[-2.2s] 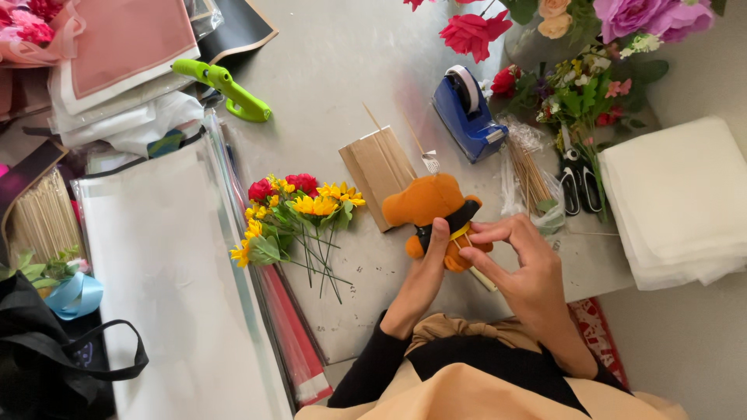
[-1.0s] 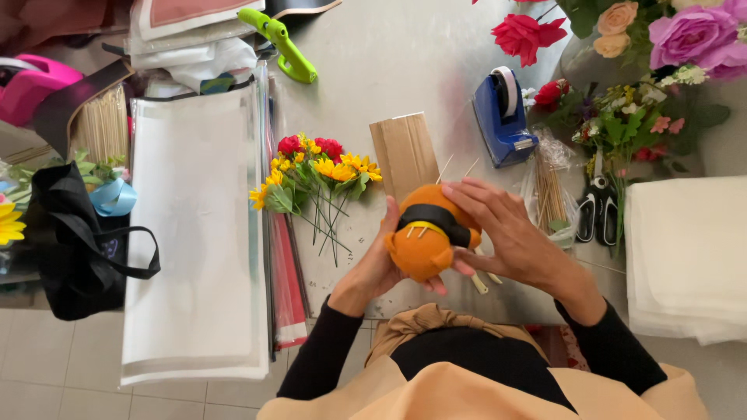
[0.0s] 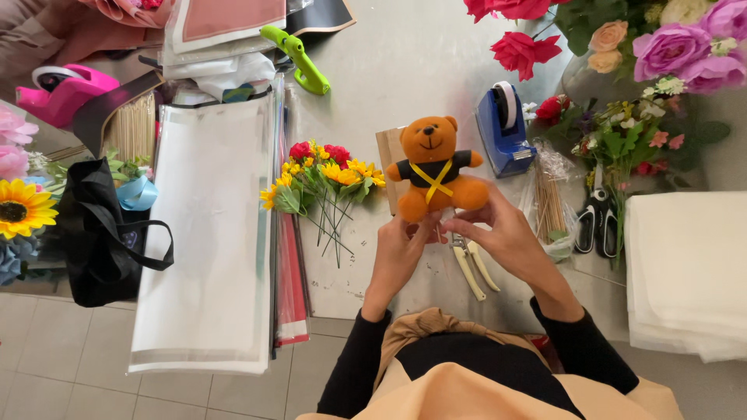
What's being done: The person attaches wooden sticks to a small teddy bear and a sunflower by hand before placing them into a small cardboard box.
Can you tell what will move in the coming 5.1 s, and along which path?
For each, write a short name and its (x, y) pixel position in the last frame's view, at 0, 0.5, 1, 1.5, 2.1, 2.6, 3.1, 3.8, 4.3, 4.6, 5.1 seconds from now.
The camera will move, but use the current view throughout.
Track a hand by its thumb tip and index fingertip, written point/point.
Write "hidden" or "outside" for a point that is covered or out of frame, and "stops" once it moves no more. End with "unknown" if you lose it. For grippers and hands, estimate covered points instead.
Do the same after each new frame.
small orange teddy bear: (434, 170) (444, 195) (435, 204) (425, 207) (359, 228) (303, 228) (324, 233) (250, 221) (240, 201) (299, 161) (394, 135)
small cardboard box with white foam: (394, 163) (394, 163) (394, 163) (394, 163) (394, 163) (401, 173) (402, 195) (421, 279) (442, 214) (416, 214) (418, 213)
cream-handled pruning shears: (469, 257) (469, 257) (469, 257) (469, 257) (469, 257) (469, 257) (469, 257) (469, 257) (489, 197) (489, 215) (489, 215)
left hand: (440, 221)/(435, 218) (432, 235)/(431, 216) (408, 191)/(415, 164) (371, 195)/(380, 163) (373, 253)/(367, 247) (320, 248)/(312, 238) (329, 248)/(337, 241) (263, 250)/(291, 224) (289, 228)/(283, 214) (341, 201)/(318, 175) (391, 193)/(371, 160)
right hand: (447, 233)/(460, 185) (467, 228)/(460, 198) (453, 241)/(450, 210) (449, 238)/(445, 209) (417, 204)/(423, 187) (396, 185)/(422, 159) (401, 180)/(428, 162) (428, 290)/(433, 253) (452, 248)/(463, 204) (425, 242)/(432, 198) (461, 238)/(467, 178)

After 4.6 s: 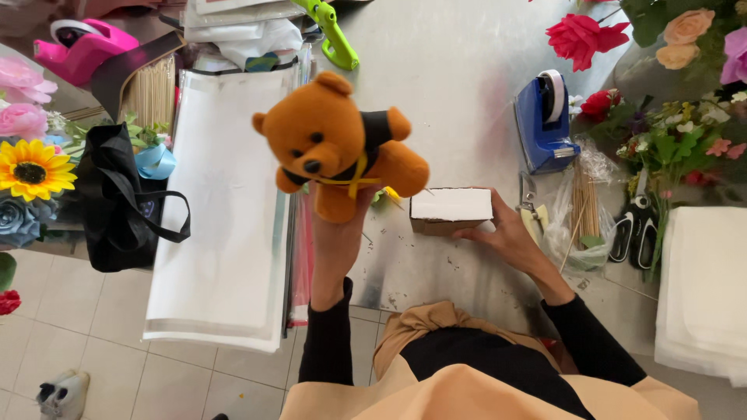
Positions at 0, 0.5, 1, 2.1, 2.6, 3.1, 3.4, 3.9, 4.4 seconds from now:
small orange teddy bear: (336, 148) (440, 127) (512, 137) (471, 121) (469, 122) (471, 127) (473, 126) (471, 130) (468, 133)
left hand: (377, 194)/(355, 165) (429, 188)/(412, 151) (463, 199)/(449, 130) (432, 192)/(437, 173) (432, 191)/(436, 174) (428, 195)/(431, 176) stops
right hand: (456, 241)/(466, 195) (498, 242)/(510, 178) (490, 189)/(505, 183) (476, 182)/(484, 163) (476, 185)/(482, 164) (476, 185)/(483, 164) (474, 186)/(482, 166) stops

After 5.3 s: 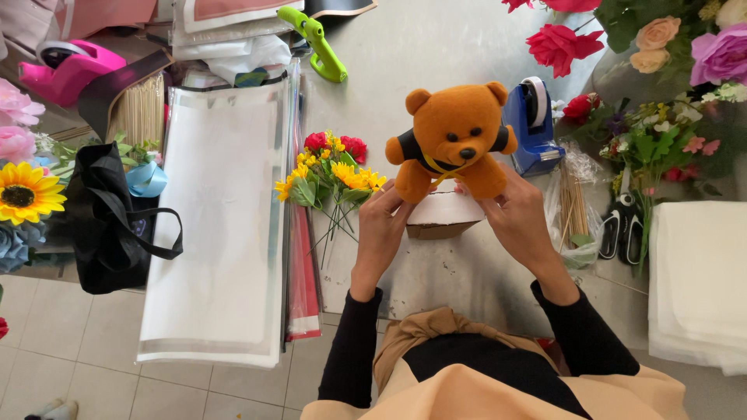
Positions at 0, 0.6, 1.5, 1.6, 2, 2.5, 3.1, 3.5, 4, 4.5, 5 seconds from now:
small orange teddy bear: (453, 142) (445, 147) (450, 151) (450, 150) (457, 150) (455, 145) (431, 94) (432, 121) (438, 122) stops
small cardboard box with white foam: (445, 215) (445, 215) (445, 215) (445, 215) (445, 215) (445, 215) (443, 227) (445, 235) (449, 226) stops
artificial sunflower with stem: (349, 176) (349, 176) (349, 176) (349, 176) (349, 176) (349, 176) (349, 176) (335, 169) (389, 209) (417, 223) (456, 242)
left hand: (417, 203)/(422, 188) (416, 204)/(422, 196) (414, 205)/(420, 199) (415, 205)/(420, 199) (415, 205)/(422, 200) (415, 213)/(408, 181) (335, 219)/(328, 218) (328, 207)/(326, 211) (407, 228)/(403, 209) (410, 248)/(407, 248) (426, 243)/(430, 241)
right hand: (470, 191)/(472, 179) (467, 190)/(466, 184) (468, 189)/(471, 193) (467, 189)/(469, 193) (467, 189)/(469, 190) (450, 258)/(467, 178) (453, 218)/(461, 199) (457, 218)/(463, 211) (436, 250)/(425, 227) (441, 258)/(436, 247) (489, 243)/(495, 206)

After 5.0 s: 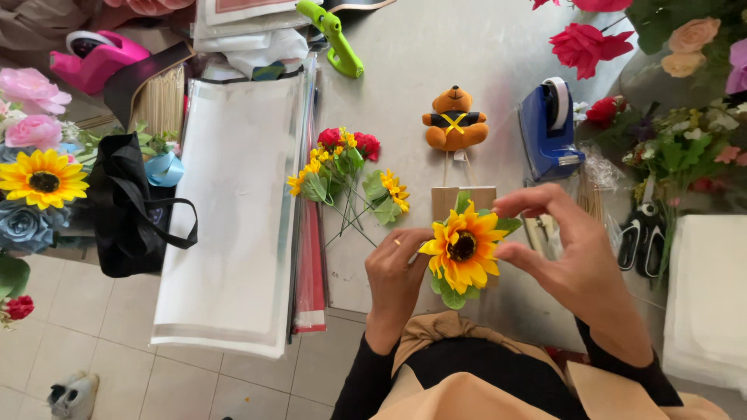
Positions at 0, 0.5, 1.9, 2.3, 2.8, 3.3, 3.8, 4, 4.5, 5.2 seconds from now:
artificial sunflower with stem: (462, 247) (465, 251) (451, 310) (450, 270) (430, 233) (424, 240) (421, 222) (423, 230) (420, 240) (417, 239)
left hand: (432, 246)/(436, 245) (424, 250)/(423, 229) (440, 304)/(443, 305) (445, 276)/(436, 270) (426, 244)/(413, 244) (421, 253)/(412, 240) (419, 230)/(421, 223) (424, 241)/(418, 226) (415, 237)/(412, 226) (406, 230)/(407, 237)
right hand: (495, 251)/(503, 213) (483, 247)/(491, 238) (462, 304)/(471, 295) (462, 270)/(461, 259) (440, 253)/(438, 229) (430, 249)/(427, 240) (427, 228)/(420, 219) (427, 236)/(421, 223) (428, 232)/(427, 225) (432, 230)/(421, 199)

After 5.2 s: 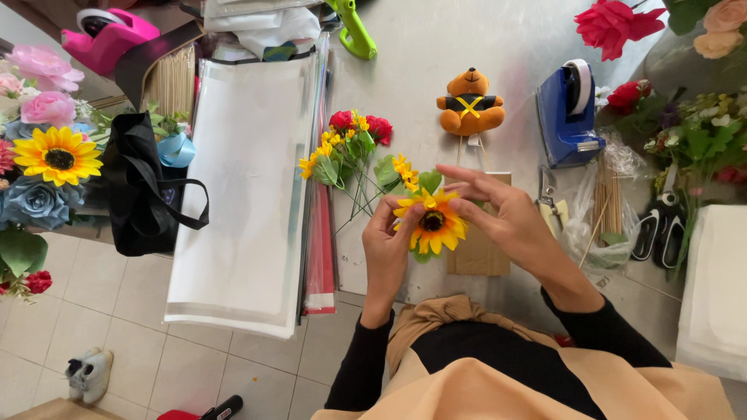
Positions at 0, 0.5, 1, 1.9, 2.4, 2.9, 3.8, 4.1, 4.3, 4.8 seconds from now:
artificial sunflower with stem: (432, 220) (432, 219) (423, 225) (405, 220) (425, 210) (453, 202) (441, 243) (435, 229) (441, 232) (432, 228)
left hand: (421, 211)/(421, 218) (411, 219)/(413, 217) (421, 235)/(392, 205) (339, 240)/(359, 207) (420, 229)/(408, 205) (418, 256)/(399, 217) (429, 252)/(437, 256) (426, 250)/(426, 253) (424, 241)/(424, 255) (425, 245)/(430, 243)
right hand: (449, 211)/(437, 179) (451, 235)/(464, 200) (441, 208)/(445, 180) (436, 217)/(431, 211) (442, 236)/(434, 227) (455, 226)/(465, 203) (431, 250)/(440, 242) (437, 247)/(449, 238) (435, 251)/(453, 239) (435, 248)/(449, 229)

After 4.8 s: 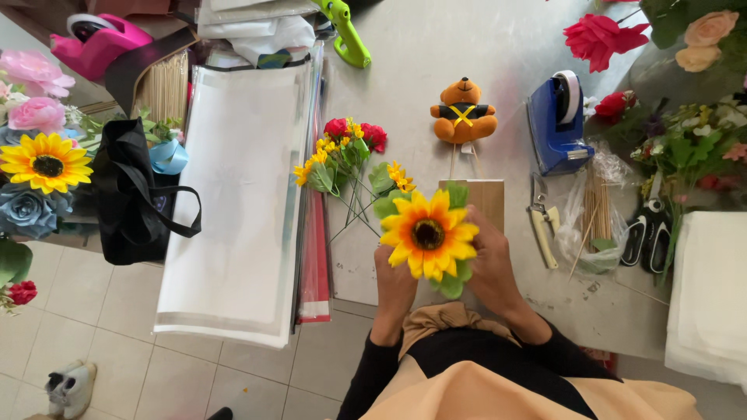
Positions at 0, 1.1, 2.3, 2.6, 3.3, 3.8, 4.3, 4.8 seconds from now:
artificial sunflower with stem: (428, 234) (432, 219) (460, 215) (459, 211) (455, 205) (443, 233) (476, 238) (476, 248)
left hand: (421, 252)/(426, 249) (409, 235)/(404, 230) (450, 230)/(448, 219) (448, 238)/(446, 231) (449, 231)/(441, 218) (449, 247)/(413, 236) (457, 241)/(451, 234) (464, 243)/(457, 235)
right hand: (432, 255)/(446, 235) (462, 201)/(480, 204) (457, 256)/(466, 252) (469, 242)/(472, 238) (475, 236)/(476, 239) (456, 247)/(452, 234) (461, 253)/(467, 221) (532, 226)/(511, 208)

